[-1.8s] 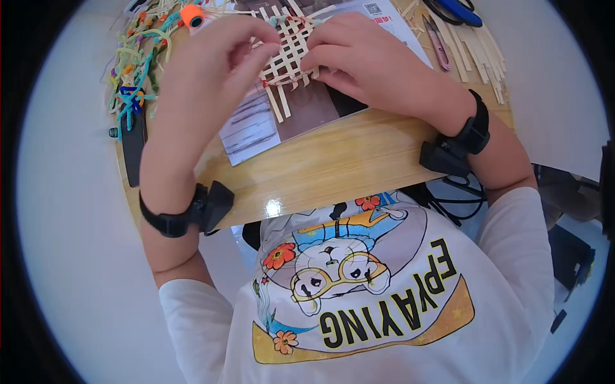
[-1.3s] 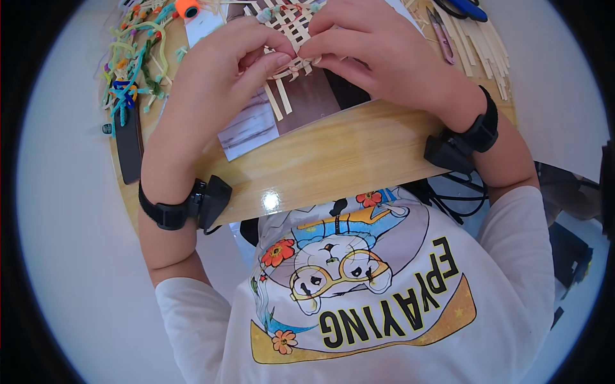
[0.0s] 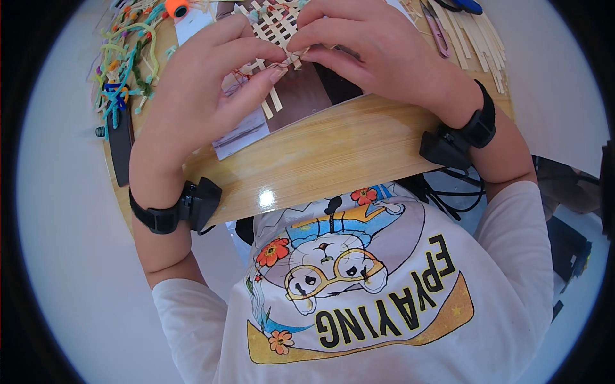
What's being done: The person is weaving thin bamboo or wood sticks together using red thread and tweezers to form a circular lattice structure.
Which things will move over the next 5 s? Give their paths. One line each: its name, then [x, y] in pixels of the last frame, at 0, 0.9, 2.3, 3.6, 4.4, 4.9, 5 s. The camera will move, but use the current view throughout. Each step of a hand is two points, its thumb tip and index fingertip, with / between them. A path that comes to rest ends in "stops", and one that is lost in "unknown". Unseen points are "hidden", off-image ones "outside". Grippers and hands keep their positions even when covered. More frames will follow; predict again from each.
woven bamboo lattice: [277, 35] [278, 22] [267, 43] [283, 42] [277, 44] [280, 38] [279, 34]
red thread: [288, 60] [279, 69] [280, 78] [281, 78] [284, 81] [282, 77] [282, 71]
left hand: [262, 74]/[271, 54] [252, 41]/[267, 28] [248, 20]/outside [259, 57]/[262, 47] [272, 76]/[277, 61] [281, 88]/[283, 67] [279, 81]/[282, 62]
right hand: [315, 58]/[306, 44] [325, 46]/[310, 38] [294, 53]/[297, 50] [336, 62]/[307, 49] [331, 59]/[312, 56] [337, 59]/[317, 50] [335, 55]/[317, 47]

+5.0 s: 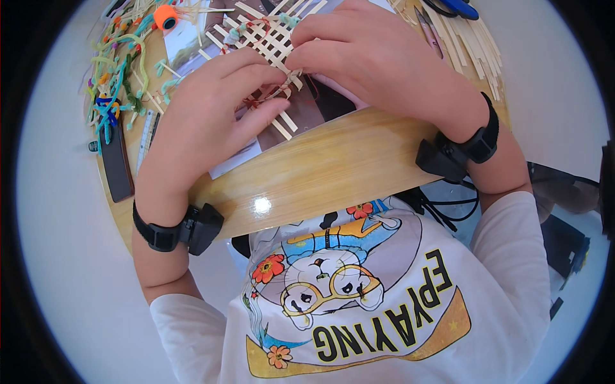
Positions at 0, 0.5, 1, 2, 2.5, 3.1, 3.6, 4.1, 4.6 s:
woven bamboo lattice: [269, 52] [256, 23] [265, 23] [250, 31] [237, 35] [227, 40] [227, 45] [220, 43] [230, 39]
red thread: [273, 92] [284, 1] [289, 42] [273, 52] [209, 74] [289, 105] [213, 120] [145, 142] [175, 23]
left hand: [270, 102]/[274, 81] [239, 60]/[237, 31] [248, 66]/[245, 34] [251, 59]/[253, 45] [198, 48]/[202, 60] [260, 303]/[288, 170] [316, 272]/[317, 219] [284, 340]/[185, 258] [59, 94]/[126, 44]
right hand: [328, 76]/[309, 67] [348, 3]/outside [292, 54]/[285, 38] [297, 35]/[281, 43] [310, 15]/[281, 29] [315, 5]/[281, 19] [313, 9]/[291, 23] [307, 8]/[281, 22] [306, 8]/[280, 24]

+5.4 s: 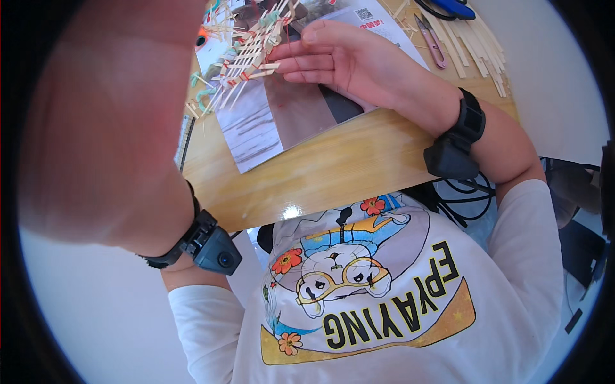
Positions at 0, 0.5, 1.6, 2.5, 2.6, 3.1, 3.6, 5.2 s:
woven bamboo lattice: [249, 53] [267, 36] [249, 41] [262, 46] [253, 43] [246, 48] [247, 37] [238, 28]
red thread: hidden hidden [257, 135] [257, 135] [257, 135] [257, 135] [285, 95] hidden
right hand: [313, 28]/[290, 43] [313, 28]/[304, 36] [310, 40]/[307, 47] [316, 50]/[307, 42] [314, 60]/[298, 37] [314, 42]/[296, 31] [275, 56]/[269, 51] unknown

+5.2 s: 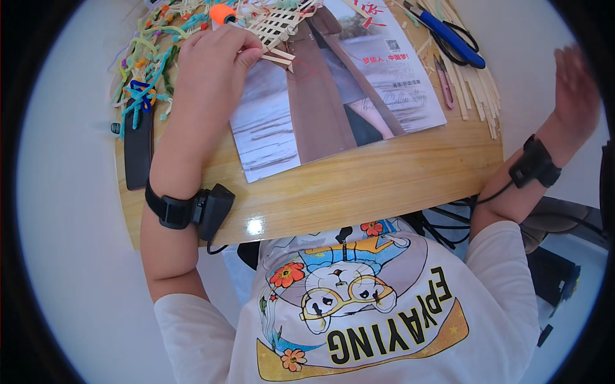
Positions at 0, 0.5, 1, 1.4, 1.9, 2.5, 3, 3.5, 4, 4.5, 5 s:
woven bamboo lattice: [274, 27] [272, 17] [285, 25] [296, 25] [281, 18] [318, 39] [311, 33] [308, 39] [320, 33] [326, 19] [325, 26]
red thread: hidden [294, 67] [365, 65] [448, 83] [429, 60] [401, 91] [295, 50] [289, 58] [280, 68] [311, 53] [314, 52]
left hand: [259, 52]/[254, 49] [260, 44]/[253, 42] [265, 52]/[259, 49] [265, 56]/[263, 54] [253, 50]/[247, 51] [249, 40]/[253, 43] [270, 53]/[262, 20] [264, 52]/[259, 45] [267, 49]/[266, 37] [295, 85]/[312, 75] [285, 93]/[306, 86]

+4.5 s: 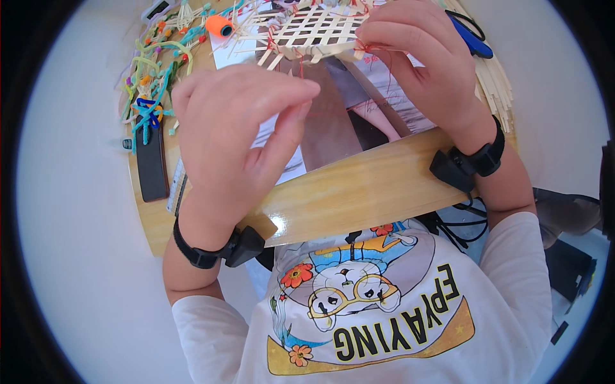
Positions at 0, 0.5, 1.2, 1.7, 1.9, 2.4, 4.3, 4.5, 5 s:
woven bamboo lattice: [315, 31] [317, 36] [312, 48] [311, 44] [308, 41] [305, 35] [276, 20] stops
red thread: [302, 70] [306, 68] [270, 73] [305, 77] [293, 84] hidden [338, 95] stops
pink thread snips: hidden hidden hidden hidden hidden hidden [458, 70] [469, 38] [360, 31]
left hand: [291, 101]/[304, 93] [282, 111]/[298, 105] [228, 69]/[205, 41] [256, 68]/[255, 41] [242, 65]/[229, 40] [239, 51]/[228, 34] [243, 65]/[224, 37] stops
right hand: [369, 53]/[371, 38] [374, 46]/[374, 30] [368, 54]/[368, 44] [365, 48]/[366, 32] [363, 48]/[364, 32] [366, 37]/[357, 23] [459, 71]/[462, 68] [462, 47]/[454, 47] [367, 40]/[331, 22]

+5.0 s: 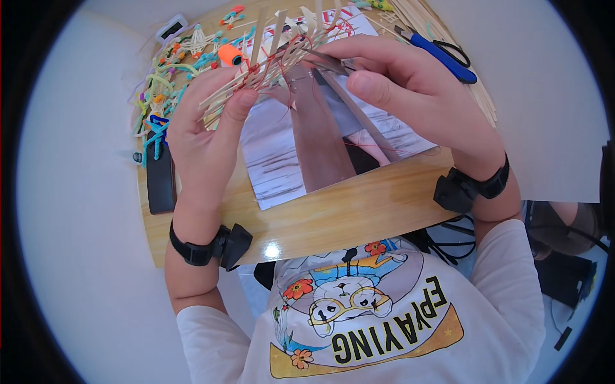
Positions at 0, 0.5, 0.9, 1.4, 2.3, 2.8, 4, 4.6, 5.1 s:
woven bamboo lattice: [284, 58] [290, 63] [294, 67] [297, 67] [295, 61] [298, 79] stops
pink thread snips: [350, 70] [350, 72] [353, 72] [356, 91] [353, 66] [346, 88] [352, 85] [350, 89] [348, 92]
right hand: [354, 79]/[327, 62] [352, 76]/[323, 78] [357, 74]/[324, 84] [356, 66]/[329, 117] [355, 68]/[332, 82] [346, 94]/[326, 87] [353, 89]/[335, 99] unknown

